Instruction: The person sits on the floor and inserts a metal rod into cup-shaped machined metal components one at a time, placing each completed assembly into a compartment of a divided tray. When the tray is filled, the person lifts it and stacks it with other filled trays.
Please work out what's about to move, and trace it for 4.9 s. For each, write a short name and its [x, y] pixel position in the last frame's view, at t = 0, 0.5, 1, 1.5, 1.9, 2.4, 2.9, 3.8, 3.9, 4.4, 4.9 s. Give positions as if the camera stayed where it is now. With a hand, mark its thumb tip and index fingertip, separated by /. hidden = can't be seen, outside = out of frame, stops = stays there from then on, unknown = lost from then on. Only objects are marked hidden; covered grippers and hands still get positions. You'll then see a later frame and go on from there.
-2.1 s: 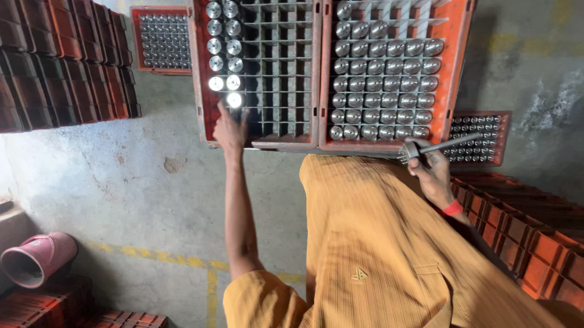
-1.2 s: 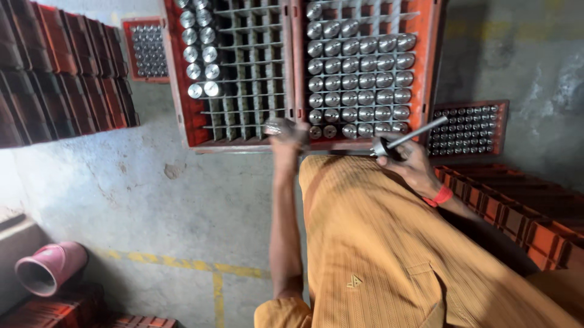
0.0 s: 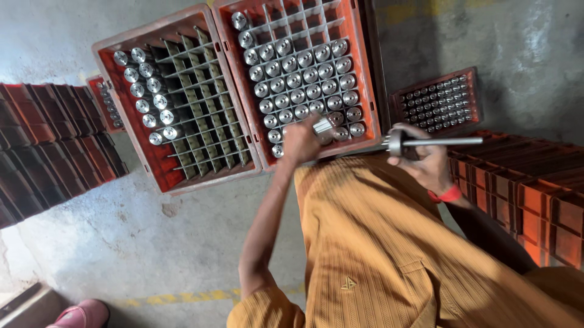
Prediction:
metal pin gauge with rod handle: [422, 142] [402, 152] [378, 158] [362, 161] [361, 158] [397, 153] [405, 178] [440, 119] [468, 109] [440, 142] [421, 149]
machined steel cylinder: [320, 127] [293, 40] [305, 42] stops
machined steel cylinder: [170, 133] [170, 133] [170, 133] [169, 164] [305, 176] [348, 169] [362, 179] [347, 152] [316, 117] [265, 29] [262, 35]
left hand: [334, 130]/[321, 111] [280, 53]/[292, 28] [194, 138]/[160, 125] [184, 169]/[159, 168] [318, 173]/[310, 166] [361, 175]/[346, 163] [368, 187]/[364, 169] [362, 162]/[345, 141] [324, 119]/[311, 113] [266, 42]/[273, 14] [300, 71]/[291, 59]
right hand: [391, 160]/[398, 126] [374, 170]/[381, 137] [355, 179]/[361, 149] [344, 186]/[345, 160] [341, 189]/[339, 156] [369, 183]/[370, 146] [381, 197]/[374, 181] [416, 141]/[422, 116] [434, 132]/[442, 107] [417, 160]/[421, 139] [398, 169]/[405, 149]

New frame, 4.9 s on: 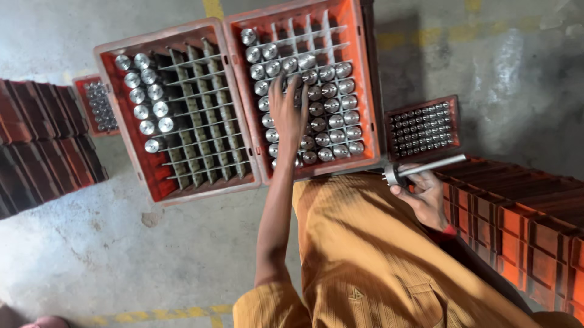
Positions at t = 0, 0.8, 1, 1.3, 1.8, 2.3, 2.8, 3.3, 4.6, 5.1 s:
metal pin gauge with rod handle: [416, 169] [367, 172] [379, 176] [379, 172] [396, 193] [428, 164] [425, 173] [364, 172] [326, 170] [357, 143]
machined steel cylinder: [152, 146] [157, 144] [146, 175] [295, 175] [356, 199] [335, 161] [285, 47] hidden hidden hidden
machined steel cylinder: [166, 124] [166, 124] [166, 124] [166, 124] [166, 124] [166, 124] [166, 124] [166, 124] [304, 194] [336, 172]
left hand: [303, 88]/[296, 76] [161, 145]/[145, 132] [167, 174]/[138, 171] [315, 178]/[303, 171] [365, 207]/[361, 190] [350, 169]/[335, 147] [274, 68]/[273, 42] [183, 133]/[161, 124] [322, 206]/[313, 183] [352, 184]/[346, 174]
right hand: [395, 188]/[401, 169] [353, 195]/[354, 173] [361, 199]/[364, 178] [363, 198]/[365, 174] [375, 213]/[377, 190] [401, 184]/[407, 162] [399, 191]/[406, 168] [345, 194]/[348, 176] [316, 200]/[312, 175] [350, 165]/[338, 151]

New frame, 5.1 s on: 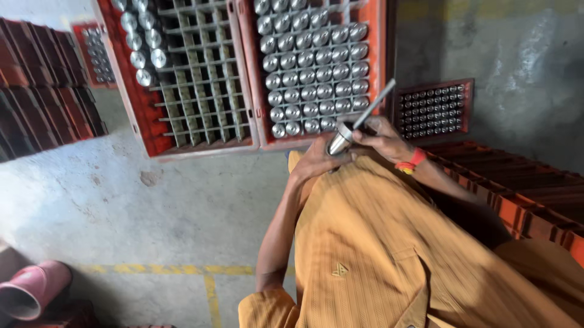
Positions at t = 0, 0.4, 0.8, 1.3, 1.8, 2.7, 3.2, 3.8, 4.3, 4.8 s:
metal pin gauge with rod handle: [363, 115] [424, 110] [408, 123] [371, 125] [351, 134] [395, 136] [438, 145] [403, 157] [374, 156] [366, 154]
machined steel cylinder: [338, 144] [274, 13] outside stops
machined steel cylinder: [144, 77] [144, 77] [144, 77] [148, 77] [214, 121] [341, 147] [293, 5] outside stops
machined steel cylinder: [159, 57] [159, 57] [159, 57] [159, 57] [159, 57] [159, 57] [159, 57] [159, 57] [159, 57] [220, 142]
left hand: [353, 157]/[347, 146] [285, 26]/outside [255, 31]/[249, 18] [164, 75]/[136, 63] [238, 118]/[239, 120] [351, 160]/[344, 139] [292, 15]/outside [193, 55]/[172, 39] [184, 54]/[152, 47] [245, 142]/[241, 135]
right hand: [353, 138]/[342, 123] [434, 108]/[423, 104] [430, 126]/[409, 114] [374, 142]/[364, 121] [336, 154]/[338, 132] [371, 160]/[375, 132] [406, 156]/[420, 133] [378, 169]/[387, 151] [353, 170]/[361, 151] [346, 170]/[351, 154]

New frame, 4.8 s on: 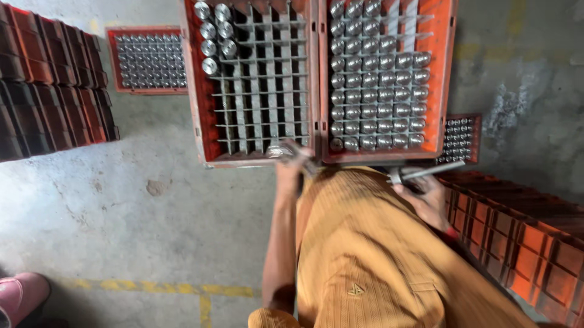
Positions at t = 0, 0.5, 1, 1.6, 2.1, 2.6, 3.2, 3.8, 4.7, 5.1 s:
metal pin gauge with rod handle: [418, 173] [422, 173] [454, 186] [488, 168] [485, 168] [442, 171] [436, 184] [436, 147] [462, 162] [499, 165]
machined steel cylinder: [283, 151] [374, 188] [404, 185] [406, 158] [404, 42] stops
machined steel cylinder: [210, 66] [210, 66] [210, 66] [210, 66] [210, 66] [210, 66] [217, 107] [388, 165] [426, 175] [382, 127]
left hand: [308, 153]/[301, 146] [385, 194]/[379, 178] [408, 194]/[409, 176] [411, 170]/[406, 149] [385, 56]/[395, 33] [212, 87]/[189, 59] [219, 111]/[204, 100] [393, 169]/[384, 160] [433, 189]/[432, 165] [383, 134]/[376, 123]
right hand: [397, 188]/[401, 172] [396, 200]/[398, 175] [422, 200]/[430, 177] [452, 185]/[461, 152] [448, 179]/[459, 150] [434, 177]/[425, 175] [425, 188]/[420, 188] [410, 169]/[414, 147] [449, 182]/[444, 165] [488, 165]/[490, 161]

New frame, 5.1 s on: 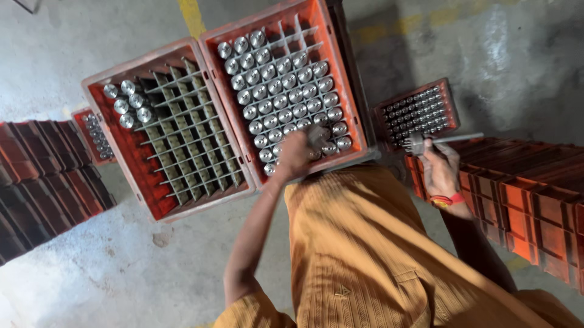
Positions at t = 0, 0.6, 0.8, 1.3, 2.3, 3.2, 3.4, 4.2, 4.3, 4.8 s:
metal pin gauge with rod handle: [435, 141] [419, 150] [410, 158] [415, 193] [333, 158] [384, 162] [391, 149] [421, 126] [439, 125] [405, 146]
machined steel cylinder: [316, 137] [315, 52] stops
machined steel cylinder: [127, 120] [127, 120] [127, 120] [132, 119] [297, 187] [344, 177] [353, 168] [311, 152] [289, 127] [277, 52]
left hand: [320, 143]/[312, 134] [310, 65]/[309, 52] [251, 102]/[241, 92] [141, 120]/[119, 110] [314, 185]/[305, 175] [355, 186]/[345, 166] [360, 180]/[345, 159] [327, 155]/[309, 139] [306, 127]/[285, 126] [275, 57]/[269, 48]
right hand: [426, 144]/[426, 140] [411, 153]/[408, 148] [402, 159]/[399, 155] [402, 184]/[397, 187] [320, 172]/[318, 167] [367, 172]/[366, 168] [375, 161]/[374, 159] [404, 132]/[403, 128] [423, 127]/[423, 123] [393, 151]/[390, 146]

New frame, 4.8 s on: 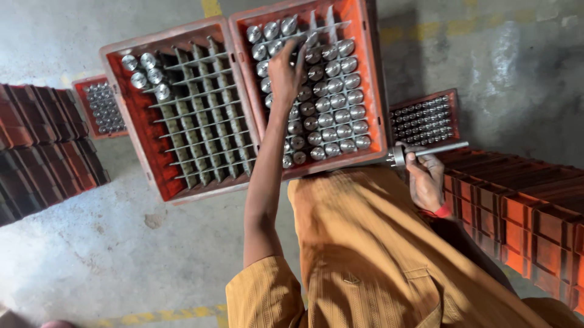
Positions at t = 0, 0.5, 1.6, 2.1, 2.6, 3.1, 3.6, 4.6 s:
metal pin gauge with rod handle: [422, 152] [407, 170] [393, 162] [422, 158] [437, 153] [454, 158] [430, 172] [378, 166]
machined steel cylinder: [162, 92] [163, 91] [350, 185] [370, 174] [335, 163] [302, 27] [309, 21] hidden
machined steel cylinder: [139, 80] [139, 80] [139, 80] [139, 80] [139, 80] [139, 80] [139, 80] [252, 146]
left hand: [304, 47]/[299, 37] [175, 84]/[149, 81] [365, 189]/[355, 172] [374, 183]/[368, 162] [345, 170]/[334, 152] [299, 36]/[300, 7] [186, 88]/[137, 79] [271, 140]/[265, 156]
right hand: [409, 156]/[407, 150] [396, 173]/[394, 168] [373, 174]/[371, 168] [400, 168]/[400, 164] [418, 157]/[419, 153] [437, 159]/[438, 155] [415, 172]/[412, 171] [369, 172]/[367, 167]

